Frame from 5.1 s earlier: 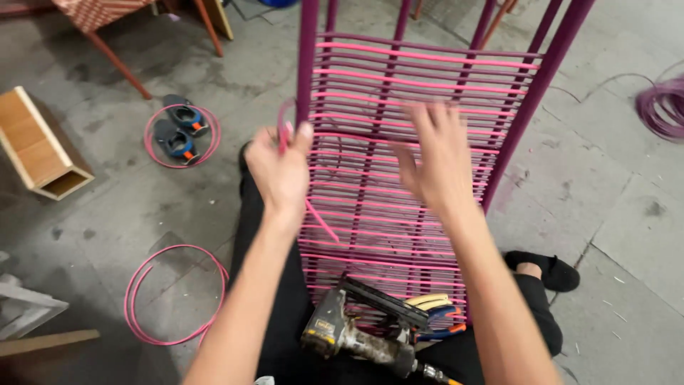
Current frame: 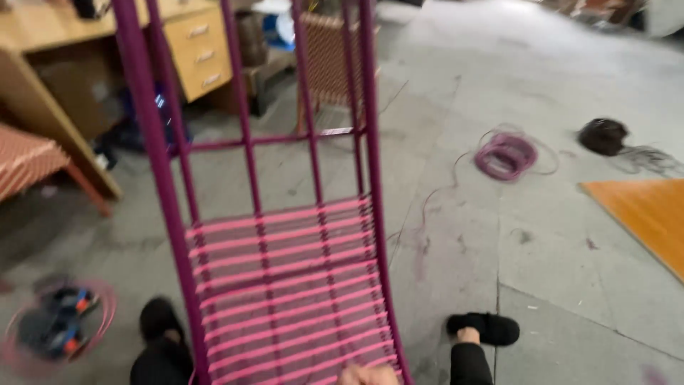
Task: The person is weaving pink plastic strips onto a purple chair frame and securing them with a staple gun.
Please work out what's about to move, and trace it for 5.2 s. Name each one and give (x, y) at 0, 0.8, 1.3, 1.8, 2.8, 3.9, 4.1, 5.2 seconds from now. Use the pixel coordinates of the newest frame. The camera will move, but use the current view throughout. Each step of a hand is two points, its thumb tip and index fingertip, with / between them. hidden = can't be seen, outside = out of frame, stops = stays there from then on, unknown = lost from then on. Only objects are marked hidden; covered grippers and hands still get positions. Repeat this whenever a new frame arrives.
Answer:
pink and purple plastic strips: hidden outside (338, 359) (279, 366) outside (284, 209) stops
right hand: (344, 352)/(342, 381) (347, 345)/(324, 368) (353, 335)/(338, 330) (345, 319)/(334, 317) (365, 370)/(342, 349) (423, 227)/(417, 224) (420, 246)/(413, 246) unknown

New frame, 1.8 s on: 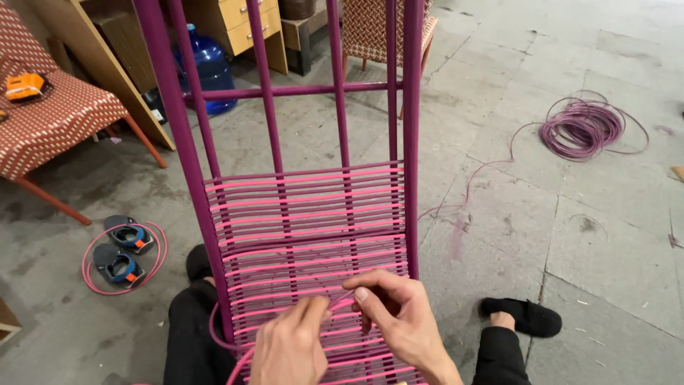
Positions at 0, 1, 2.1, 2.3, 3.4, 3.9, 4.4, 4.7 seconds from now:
pink and purple plastic strips: (289, 329) (270, 374) (303, 174) (308, 178) stops
gray and yellow pneumatic staple gun: hidden hidden hidden hidden hidden hidden (463, 289) (473, 266)
left hand: (317, 322)/(324, 307) (347, 355)/(344, 361) (363, 165)/(372, 154) (369, 164)/(376, 159) (368, 168)/(373, 161) (372, 172)/(376, 164) (371, 167)/(375, 154) (374, 168)/(375, 158)
right hand: (359, 293)/(348, 290) (376, 344)/(355, 320) (459, 205)/(452, 200) (453, 224)/(445, 223) unknown

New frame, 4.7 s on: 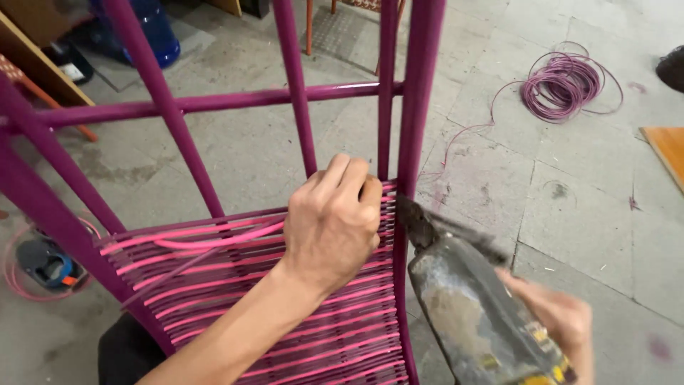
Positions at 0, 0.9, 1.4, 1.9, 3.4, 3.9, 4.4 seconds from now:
pink and purple plastic strips: (267, 229) (255, 234) (251, 232) (254, 230) (226, 249) (220, 238) (209, 222)
gray and yellow pneumatic staple gun: (481, 310) (426, 269) (417, 263) (415, 258) hidden hidden outside
left hand: (363, 208)/(365, 195) (352, 201)/(348, 201) (349, 199)/(345, 202) (352, 195)/(347, 197) (366, 200)/(323, 204) (311, 205)/(303, 199) (263, 219)/(272, 207)
right hand: (505, 315)/(504, 270) (500, 339)/(472, 234) (507, 323)/(468, 222) (486, 311)/(461, 228) unknown

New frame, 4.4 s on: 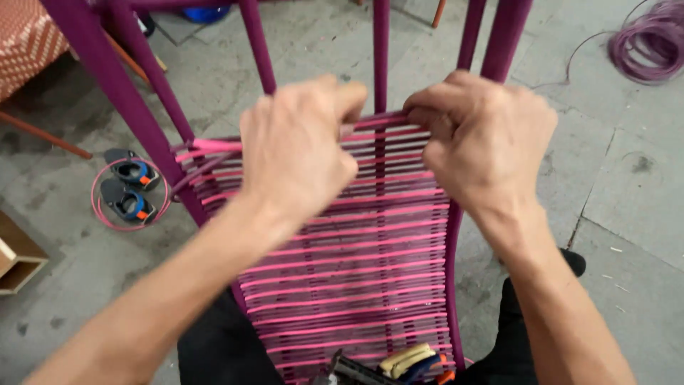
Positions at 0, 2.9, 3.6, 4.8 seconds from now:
pink and purple plastic strips: (278, 137) (219, 162) (208, 167) (245, 163)
gray and yellow pneumatic staple gun: (358, 373) (463, 230) (391, 207) hidden
left hand: (330, 138)/(341, 124) (335, 125)/(309, 140) (327, 127)/(301, 146) (322, 146)/(328, 117)
right hand: (426, 108)/(412, 102) (525, 282)/(541, 180) (451, 231)/(459, 168) unknown

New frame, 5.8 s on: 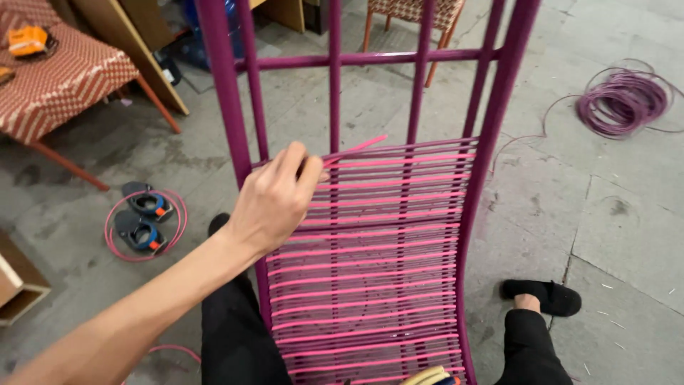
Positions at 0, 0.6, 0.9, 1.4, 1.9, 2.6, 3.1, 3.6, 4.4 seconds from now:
pink and purple plastic strips: (318, 163) (318, 154) (308, 150) (304, 148) (307, 146) (280, 161) (267, 161) (257, 170) (244, 175)
gray and yellow pneumatic staple gun: hidden hidden hidden (327, 347) (327, 347) hidden hidden (443, 247) (398, 233)
left hand: (313, 177)/(309, 168) (313, 161)/(307, 135) (290, 158)/(296, 152) (287, 166)/(298, 139) (295, 153)/(296, 153) (289, 148)/(270, 168) (279, 150)/(256, 169) (265, 165)/(249, 177) (266, 176)/(246, 186)

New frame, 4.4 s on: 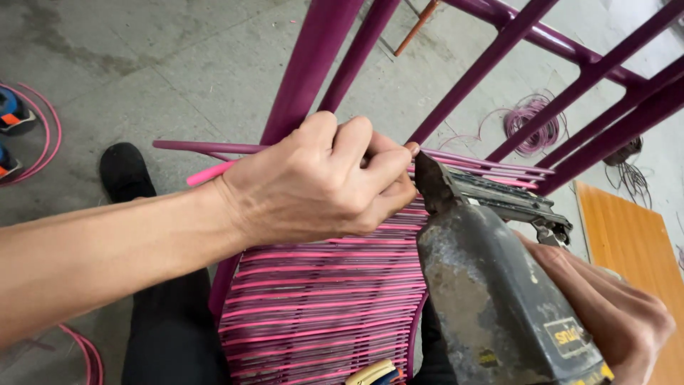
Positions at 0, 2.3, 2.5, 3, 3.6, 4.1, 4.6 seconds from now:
pink and purple plastic strips: (353, 153) (362, 175) (358, 183) (341, 172) (363, 160) (355, 159) (340, 130)
gray and yellow pneumatic staple gun: (500, 278) outside outside outside outside outside hidden
left hand: (389, 167)/(352, 172) (353, 194)/(322, 183) (360, 196)/(326, 192) (328, 189)/(312, 184) (358, 168)/(340, 145) (384, 175)/(347, 171) (307, 129)/(321, 60)
right hand: (521, 290)/(522, 232) outside (464, 269)/(497, 234) (407, 167)/(401, 154) (406, 154)/(401, 148) (405, 154)/(404, 142) (426, 121)/(413, 127)

